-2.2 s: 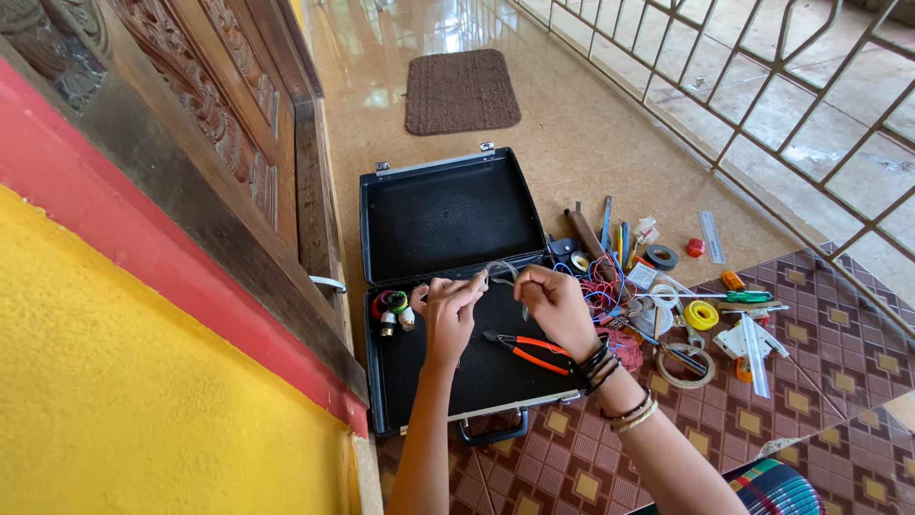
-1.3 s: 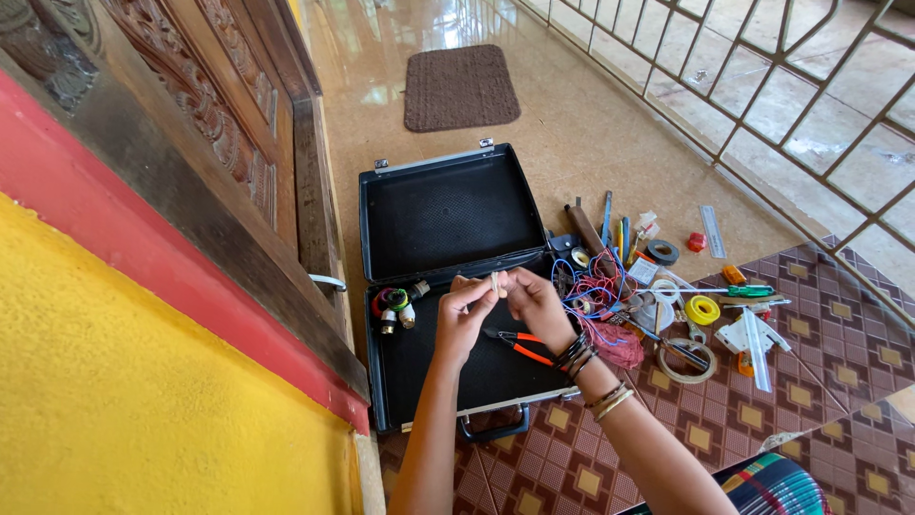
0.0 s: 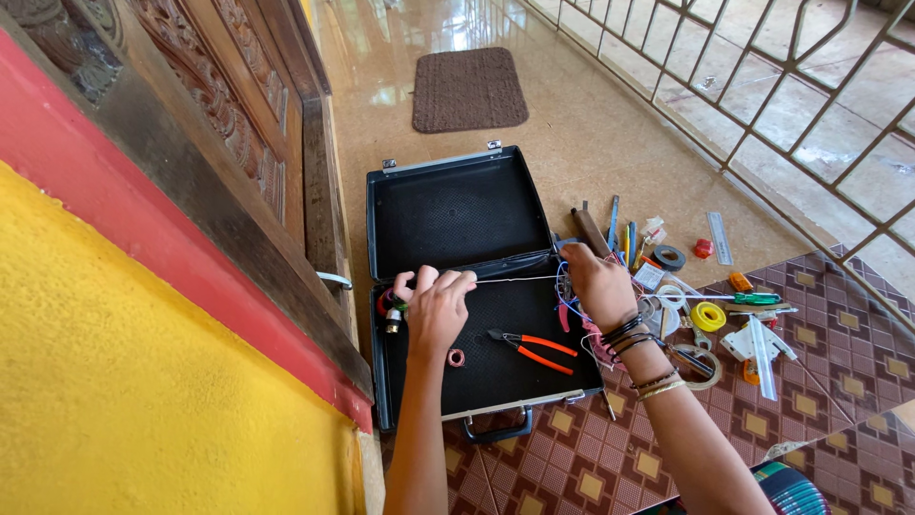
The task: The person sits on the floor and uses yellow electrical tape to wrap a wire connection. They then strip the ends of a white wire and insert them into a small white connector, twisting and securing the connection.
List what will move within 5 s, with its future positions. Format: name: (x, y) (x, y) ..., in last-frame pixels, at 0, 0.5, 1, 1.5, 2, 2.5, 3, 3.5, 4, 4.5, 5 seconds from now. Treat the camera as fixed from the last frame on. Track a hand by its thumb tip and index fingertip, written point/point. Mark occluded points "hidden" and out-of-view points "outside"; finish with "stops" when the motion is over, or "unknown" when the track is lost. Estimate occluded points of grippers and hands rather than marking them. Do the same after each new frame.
thin white wire: (512, 279) (498, 276) (496, 282) (493, 279) (524, 294) (496, 275) (510, 284) (527, 292) (507, 278) (513, 281) (524, 293)
left hand: (462, 284)/(472, 281) (450, 284)/(457, 276) (470, 288)/(479, 281) (467, 276)/(474, 266) (521, 311)/(528, 311) (494, 286)/(496, 266) (502, 293)/(511, 273) (524, 300)/(529, 292) (509, 291)/(508, 261) (506, 297)/(514, 279) (525, 303)/(530, 289)
right hand: (569, 259)/(566, 248) (533, 273)/(536, 269) (517, 277)/(523, 273) (522, 277)/(521, 294) (536, 263)/(533, 270) (512, 278)/(508, 278) (520, 287)/(524, 289) (526, 275)/(536, 286) (514, 292)/(516, 293) (526, 276)/(529, 276) (530, 281)/(527, 284)

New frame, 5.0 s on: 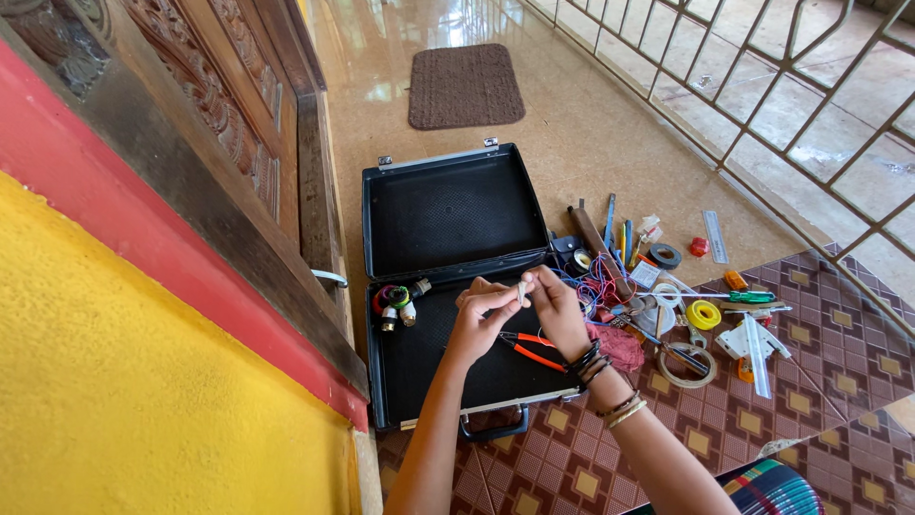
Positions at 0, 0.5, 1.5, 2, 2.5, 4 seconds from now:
thin white wire: (522, 292) (503, 279) (506, 281) (523, 284) (522, 284) (505, 277)
left hand: (523, 302)/(528, 288) (499, 289)/(504, 264) (509, 290)/(515, 276) (523, 297)/(529, 286) (522, 298)/(526, 286) (500, 288)/(502, 273)
right hand: (529, 280)/(525, 282) (510, 300)/(514, 303) (521, 280)/(514, 280) (537, 269)/(533, 269) (539, 270)/(536, 269) (535, 277)/(535, 288)

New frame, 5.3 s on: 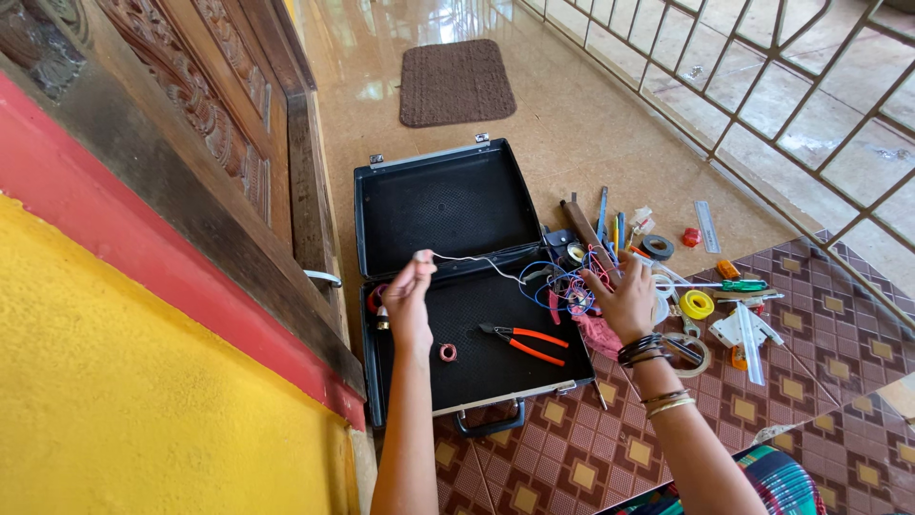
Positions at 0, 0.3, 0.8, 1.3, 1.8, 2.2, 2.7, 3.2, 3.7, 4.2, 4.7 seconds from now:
thin white wire: (446, 259) (498, 275) (518, 286) (503, 272) (509, 280) (521, 295) (525, 304) (526, 298) (525, 302) (519, 317) (519, 309)
left hand: (424, 263)/(425, 254) (498, 283)/(501, 268) (521, 299)/(522, 288) (509, 287)/(504, 257) (506, 291)/(510, 280) (522, 303)/(523, 295) (519, 309)/(524, 298) (525, 306)/(526, 293) (527, 309)/(527, 310) (516, 314)/(523, 317) (516, 310)/(522, 313)
right hand: (586, 272)/(623, 254) (521, 293)/(526, 251) (528, 280)/(516, 274) (511, 295)/(505, 282) (524, 282)/(521, 275) (528, 293)/(522, 281) (530, 293)/(526, 300) (532, 291)/(530, 295) (533, 293)/(530, 297) (525, 301)/(521, 306) (529, 294)/(524, 305)

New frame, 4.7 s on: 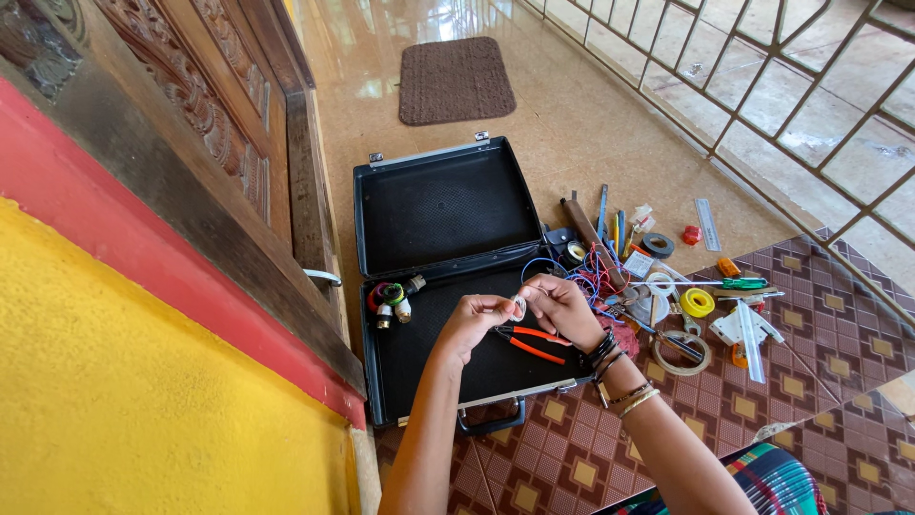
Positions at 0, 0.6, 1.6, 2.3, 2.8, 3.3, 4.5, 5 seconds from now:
thin white wire: (518, 306) (507, 293) (515, 287) (502, 278) (505, 284) (512, 291) (517, 292) (514, 309)
left hand: (515, 307)/(521, 310) (501, 291)/(505, 303) (510, 288)/(517, 291) (495, 276)/(504, 269) (509, 289)/(506, 280) (520, 306)/(515, 293) (521, 302)/(516, 292) (515, 308)/(512, 302)
right hand: (528, 291)/(522, 302) (525, 286)/(514, 275) (522, 290)/(511, 279) (511, 300)/(511, 285) (513, 292)/(518, 288) (517, 284)/(522, 276) (527, 289)/(519, 279) (521, 305)/(515, 298)

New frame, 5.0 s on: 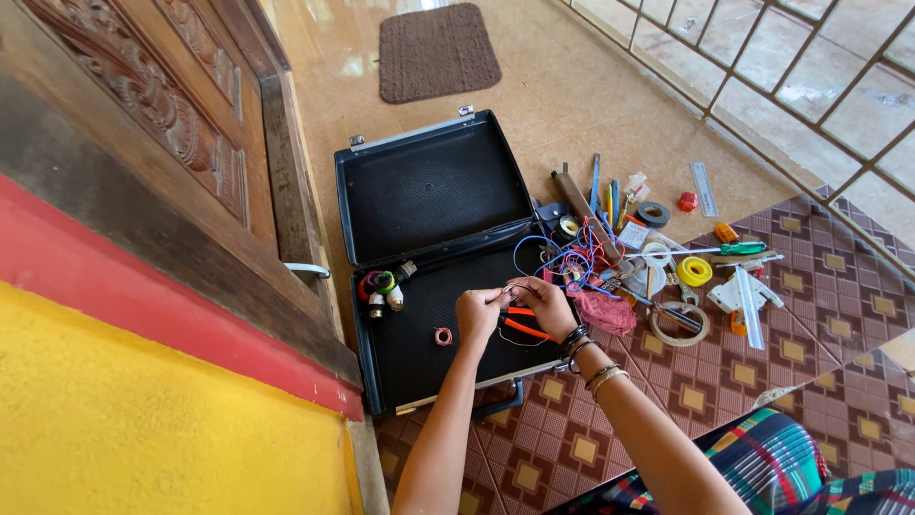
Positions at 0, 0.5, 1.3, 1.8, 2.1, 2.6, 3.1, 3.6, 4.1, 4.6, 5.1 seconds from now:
thin white wire: (509, 295) (511, 305) (506, 299) (503, 271) (489, 266) (494, 266) (488, 259) stops
left hand: (509, 294)/(506, 288) (510, 305)/(506, 298) (499, 297)/(495, 294) (494, 268)/(493, 269) (480, 267)/(480, 264) (487, 267)/(489, 264) (481, 261)/(479, 259) (487, 259)/(490, 255) (489, 265)/(488, 257) (488, 260)/(487, 253) (486, 259)/(481, 252)
right hand: (515, 290)/(510, 284) (517, 301)/(518, 295) (519, 302)/(520, 295) (528, 292)/(524, 286) (513, 274)/(511, 263) (502, 268)/(497, 258) (501, 277)/(492, 263) (497, 267)/(495, 258) (510, 249)/(506, 242) (503, 268)/(498, 260) (517, 280)/(504, 274)

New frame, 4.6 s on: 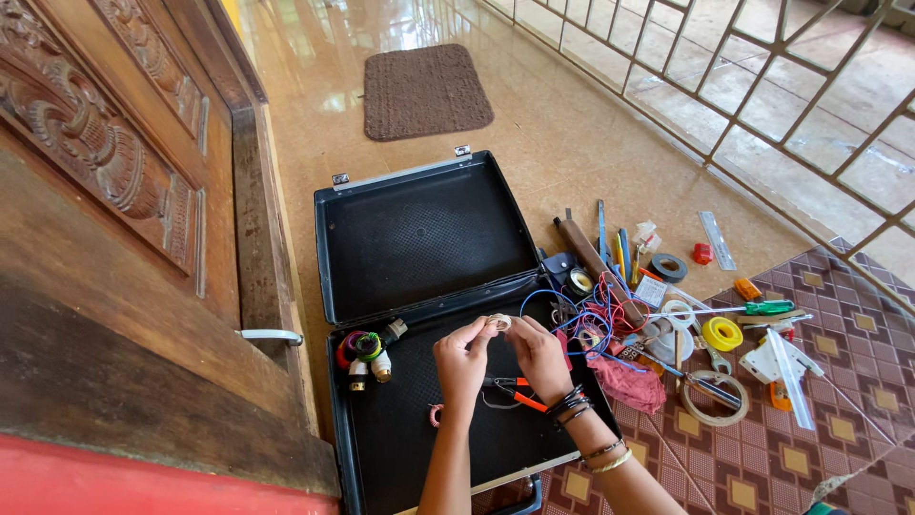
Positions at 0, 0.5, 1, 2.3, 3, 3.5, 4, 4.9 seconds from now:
thin white wire: (499, 323) (498, 322) (508, 314) (509, 345) (510, 351) (514, 347) stops
left hand: (493, 325)/(491, 315) (490, 325)/(484, 315) (499, 317)/(492, 306) (503, 352)/(505, 339) (506, 358)/(510, 347) (508, 353)/(511, 347) (510, 354)/(513, 347) (515, 358)/(518, 351)
right hand: (510, 334)/(503, 324) (529, 351)/(513, 343) (519, 337)/(513, 316) (512, 357)/(512, 343) (512, 360)/(514, 350) (518, 354)/(518, 345) (518, 356)/(521, 348) (525, 356)/(525, 351)

